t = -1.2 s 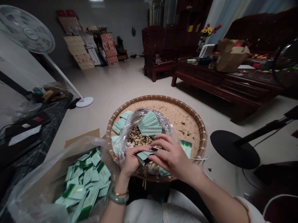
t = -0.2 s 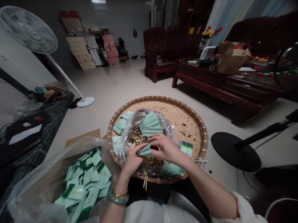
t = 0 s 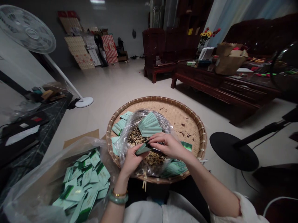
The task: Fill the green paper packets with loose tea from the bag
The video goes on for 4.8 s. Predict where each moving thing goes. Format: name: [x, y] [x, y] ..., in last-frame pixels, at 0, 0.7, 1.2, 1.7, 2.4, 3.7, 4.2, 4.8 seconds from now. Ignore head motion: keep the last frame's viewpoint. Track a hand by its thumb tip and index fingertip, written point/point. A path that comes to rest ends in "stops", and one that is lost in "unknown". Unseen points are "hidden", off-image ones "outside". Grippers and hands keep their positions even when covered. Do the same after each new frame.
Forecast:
green paper tea packet: [143, 149] [147, 151] [147, 149] [148, 156] [148, 153] [146, 151] [147, 152] [147, 147]
left hand: [149, 153]/[149, 144] [151, 156]/[153, 150] [151, 156]/[151, 152] [153, 154]/[151, 153] [152, 149]/[151, 148] [152, 150]/[150, 149] [152, 151]/[151, 150] [146, 145]/[148, 147]
right hand: [150, 145]/[147, 147] [149, 149]/[149, 148] [150, 142]/[147, 147] [146, 141]/[147, 145] [147, 139]/[150, 142] [161, 146]/[156, 138] [157, 143]/[153, 140] [161, 138]/[156, 136]

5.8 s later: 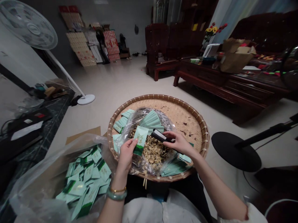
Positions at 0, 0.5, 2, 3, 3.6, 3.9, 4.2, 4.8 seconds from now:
green paper tea packet: [140, 140] [153, 151] [69, 188] stops
green paper tea packet: hidden hidden [154, 138] [151, 142] [153, 145] [153, 143] [153, 145] [145, 142]
black handheld heat sealer: [165, 139] hidden [164, 149] stops
left hand: [139, 139]/[140, 139] [153, 150]/[152, 150] [150, 146]/[149, 140] [145, 143]/[143, 141] [146, 142]/[148, 141] [150, 146]/[146, 133] [149, 151]/[153, 137] [147, 147]/[144, 136]
right hand: [163, 144]/[161, 135] [157, 137]/[158, 143] [161, 138]/[159, 143] [160, 139]/[158, 140] [156, 147]/[151, 147] [160, 140]/[153, 145] [157, 144]/[151, 147] [161, 159]/[158, 163]

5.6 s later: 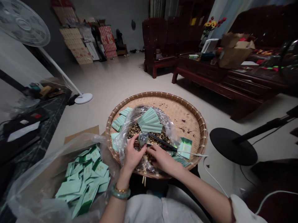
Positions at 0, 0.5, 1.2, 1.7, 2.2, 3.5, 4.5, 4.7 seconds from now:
right hand: [154, 161]/[146, 153] [152, 166]/[145, 154] [156, 148]/[152, 146] [151, 139]/[147, 138] [146, 142]/[139, 136] [149, 156]/[147, 154] [154, 142]/[150, 141] [146, 154]/[147, 137]

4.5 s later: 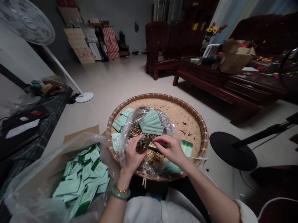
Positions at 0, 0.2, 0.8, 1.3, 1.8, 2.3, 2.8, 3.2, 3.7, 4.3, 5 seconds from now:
green paper tea packet: [144, 142] [144, 143] [151, 148] [151, 143] [154, 145] [154, 145] [146, 151] [148, 154] [149, 148] [153, 150] [150, 148]
left hand: [145, 146]/[143, 136] [146, 147]/[144, 136] [152, 152]/[150, 141] [153, 154]/[151, 146] [155, 156]/[153, 151] [149, 143]/[152, 145] [155, 154]/[155, 148] [153, 153]/[155, 148] [152, 153]/[151, 143] [154, 162]/[155, 145] [152, 157]/[151, 146]
right hand: [156, 143]/[153, 142] [148, 155]/[149, 138] [158, 139]/[155, 136] [159, 140]/[162, 144] [157, 147]/[161, 148] [154, 143]/[158, 148] [154, 160]/[152, 158] [160, 156]/[154, 156] [162, 142]/[157, 145] [163, 150]/[160, 155] [160, 141]/[157, 142]

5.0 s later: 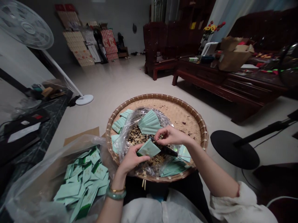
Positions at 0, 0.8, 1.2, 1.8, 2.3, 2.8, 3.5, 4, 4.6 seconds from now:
black handheld heat sealer: [166, 150] [166, 150] hidden hidden hidden hidden hidden [161, 149] [163, 143]
left hand: [150, 158]/[150, 147] [149, 156]/[149, 151] [143, 145]/[146, 147] [143, 149]/[145, 148] [145, 144]/[146, 141] [147, 144]/[147, 141] [145, 142]/[146, 145] [152, 147]/[150, 143] [152, 149]/[149, 147]
right hand: [158, 143]/[156, 144] [157, 166]/[148, 145] [149, 146]/[147, 141] [149, 152]/[147, 150] [147, 150]/[150, 151] [151, 140]/[155, 140] [150, 142]/[154, 143] [159, 152]/[156, 140] [163, 149]/[160, 138]

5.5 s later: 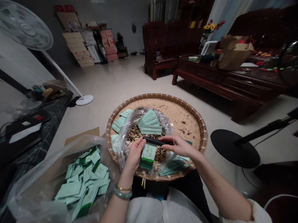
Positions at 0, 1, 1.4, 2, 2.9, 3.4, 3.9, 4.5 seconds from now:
green paper tea packet: [148, 155] [149, 153] [149, 155] [144, 149] [111, 144] [81, 170] stops
green paper tea packet: hidden hidden hidden hidden hidden [151, 132] [152, 145] [151, 145]
black handheld heat sealer: [160, 143] [166, 143] [162, 143] [163, 146] [164, 151] [164, 151] [164, 151] hidden
left hand: [148, 140]/[149, 138] [150, 145]/[151, 149] [151, 145]/[151, 151] [144, 141]/[144, 142] [117, 148]/[121, 135] [137, 140]/[135, 135] [150, 146]/[147, 139] [149, 146]/[146, 143]
right hand: [161, 147]/[157, 142] [160, 142]/[157, 140] [158, 146]/[156, 142] [161, 144]/[159, 140] [164, 130]/[160, 131] [161, 134]/[158, 133] [161, 137]/[155, 137] [159, 138]/[155, 131]

